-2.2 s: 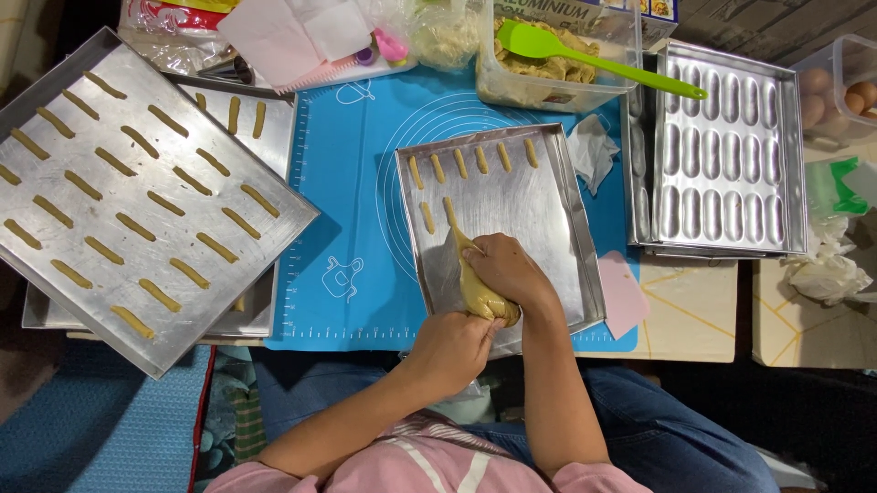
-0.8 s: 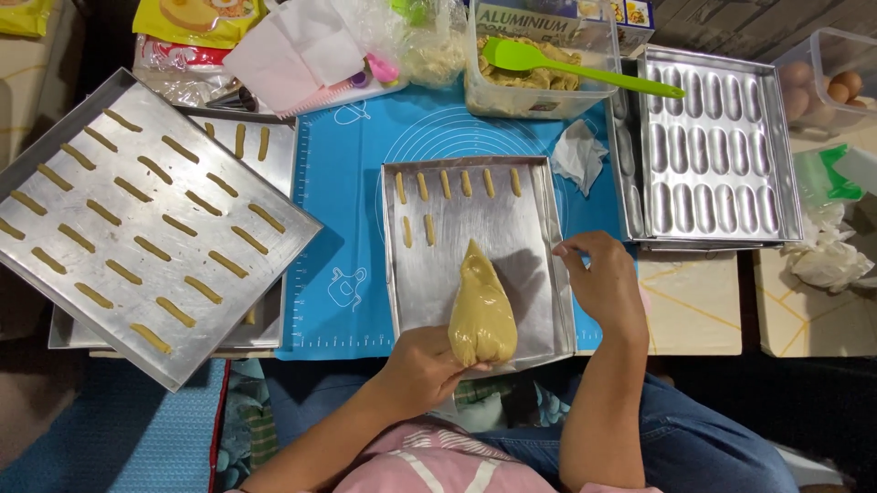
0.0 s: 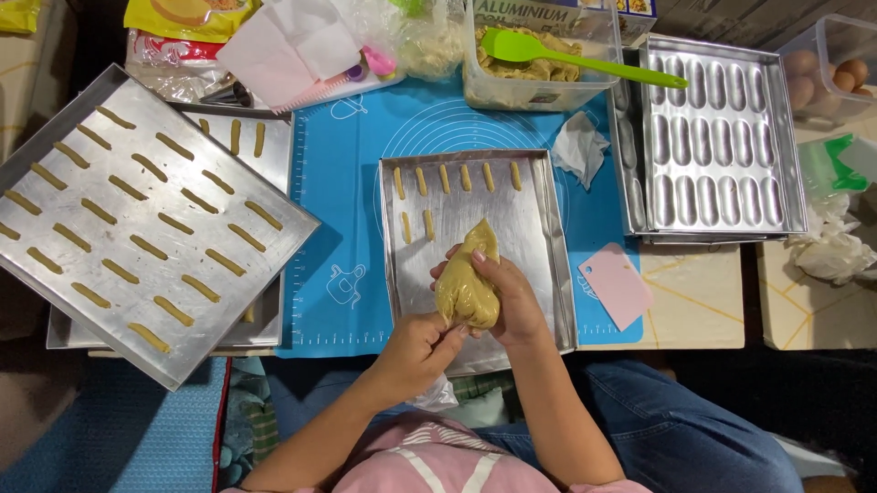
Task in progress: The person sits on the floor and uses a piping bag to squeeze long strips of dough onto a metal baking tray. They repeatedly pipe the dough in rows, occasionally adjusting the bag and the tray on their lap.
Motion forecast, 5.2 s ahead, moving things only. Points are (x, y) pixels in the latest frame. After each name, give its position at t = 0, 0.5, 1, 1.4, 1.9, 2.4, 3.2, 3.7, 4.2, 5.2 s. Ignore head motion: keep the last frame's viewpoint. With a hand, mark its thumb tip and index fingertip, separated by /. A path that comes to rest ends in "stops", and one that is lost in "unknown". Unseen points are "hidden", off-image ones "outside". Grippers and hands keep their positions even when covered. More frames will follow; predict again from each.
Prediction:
piping bag of yellow dough: (469, 281) (480, 270) (485, 270) (490, 277) (481, 293) (484, 293) (473, 275) stops
left hand: (467, 331)/(477, 340) (463, 316)/(451, 303) (455, 305)/(452, 295) (439, 292)/(443, 284) (449, 327)/(449, 347) (445, 349)/(459, 347) (481, 332)/(476, 340) (480, 325)/(469, 334) (476, 324)/(470, 333) (477, 332)/(472, 339)
right hand: (473, 254)/(452, 254) (480, 247)/(467, 240) (493, 246)/(481, 235) (495, 261)/(492, 239) (477, 289)/(468, 245) (478, 272)/(466, 275) (464, 244)/(464, 262) (454, 235)/(463, 260) (458, 236)/(460, 256) (461, 241)/(464, 259)

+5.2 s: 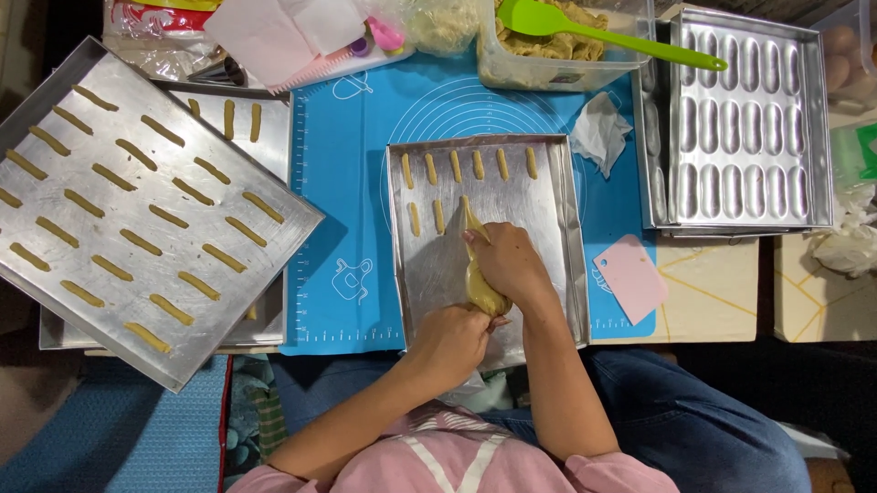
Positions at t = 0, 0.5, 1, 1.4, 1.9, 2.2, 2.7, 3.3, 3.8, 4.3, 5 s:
piping bag of yellow dough: (480, 270) (480, 274) (482, 280) (483, 284) (484, 287) (484, 288) (500, 295) (505, 273) (500, 270) (503, 261) (504, 260)
left hand: (488, 330)/(483, 337) (487, 335)/(480, 345) (489, 339)/(480, 352) (492, 341)/(482, 356) (496, 344)/(486, 356) (499, 344)/(489, 356) (518, 349)/(503, 358) (512, 331)/(505, 340) (507, 331)/(501, 339) (508, 321)/(503, 330) (512, 320)/(506, 328)
right hand: (473, 235)/(475, 253) (479, 241)/(476, 257) (477, 246)/(476, 262) (480, 251)/(477, 269) (480, 253)/(476, 273) (477, 254)/(477, 276) (490, 251)/(499, 282) (497, 236)/(498, 249) (492, 237)/(494, 253) (497, 224)/(500, 241) (495, 226)/(500, 245)

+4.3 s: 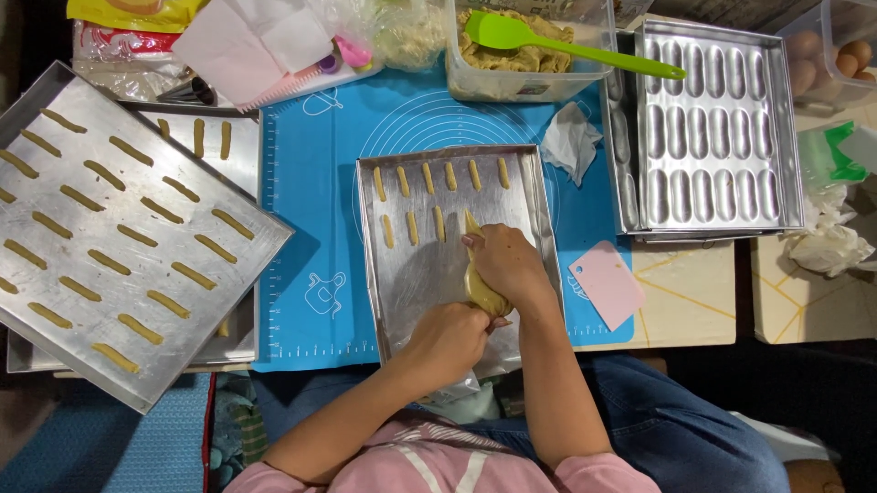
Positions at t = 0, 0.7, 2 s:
right hand: (471, 236)/(476, 253) (469, 237)/(475, 256) (476, 255)/(479, 272)

